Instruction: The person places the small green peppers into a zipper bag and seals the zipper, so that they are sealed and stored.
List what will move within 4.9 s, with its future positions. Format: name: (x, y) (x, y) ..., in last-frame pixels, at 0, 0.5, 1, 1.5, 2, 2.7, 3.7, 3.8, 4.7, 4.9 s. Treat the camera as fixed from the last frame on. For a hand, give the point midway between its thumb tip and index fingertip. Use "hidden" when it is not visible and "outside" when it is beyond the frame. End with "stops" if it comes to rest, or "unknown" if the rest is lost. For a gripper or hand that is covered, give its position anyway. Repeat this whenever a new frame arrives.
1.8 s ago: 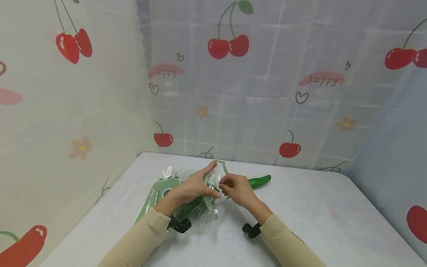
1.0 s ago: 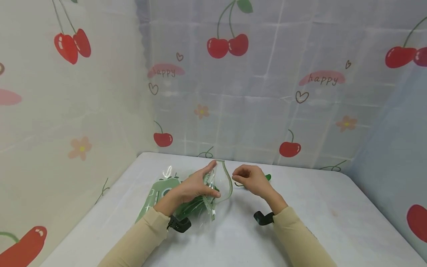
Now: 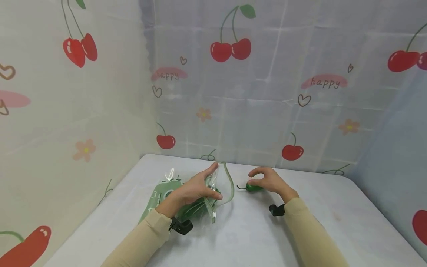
small green pepper: (258, 186) (259, 185) (258, 184) (258, 185) (257, 186) (256, 182) (248, 179) (248, 179) (240, 184) (237, 184)
right hand: (250, 180) (253, 182) (256, 186) (256, 187) (256, 188) (258, 184) (251, 182) (251, 182) (245, 187) (242, 186)

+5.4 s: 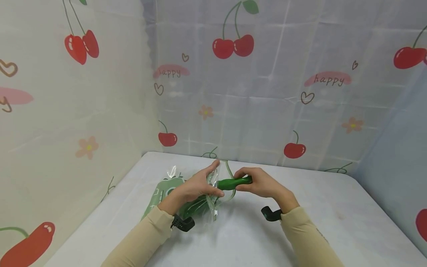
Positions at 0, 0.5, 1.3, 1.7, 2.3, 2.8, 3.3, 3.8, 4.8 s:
small green pepper: (234, 183) (231, 183) (226, 185) (219, 186) (215, 185) (210, 187) hidden hidden hidden
right hand: (236, 185) (234, 186) (230, 187) (226, 190) (223, 187) (222, 185) (232, 176) (235, 181) (236, 183)

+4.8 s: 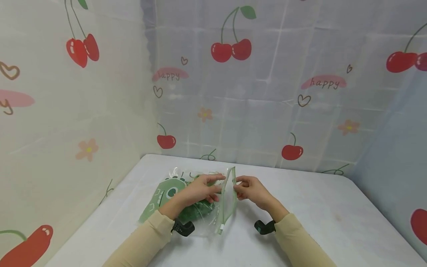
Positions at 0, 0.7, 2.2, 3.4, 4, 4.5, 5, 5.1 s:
left hand: (226, 182) (229, 185) (236, 245) (239, 235) (239, 237) stops
right hand: (235, 185) (232, 187) (235, 202) (234, 203) (235, 223) (238, 230) (239, 227) (239, 227)

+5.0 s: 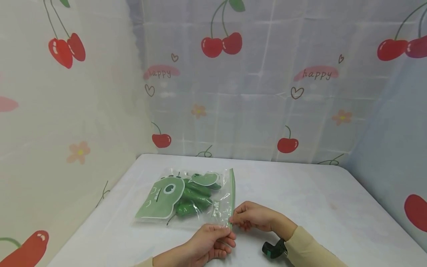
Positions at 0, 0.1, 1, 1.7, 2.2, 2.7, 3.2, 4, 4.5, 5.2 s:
right hand: (236, 223) (235, 222) (236, 213) (236, 208) (235, 205) (236, 200) (236, 195) (235, 188) (235, 183) (234, 177)

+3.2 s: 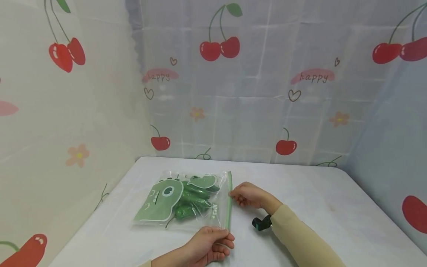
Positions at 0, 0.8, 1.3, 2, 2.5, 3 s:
right hand: (234, 196) (233, 190) (233, 185) (233, 179) (232, 177) (237, 178)

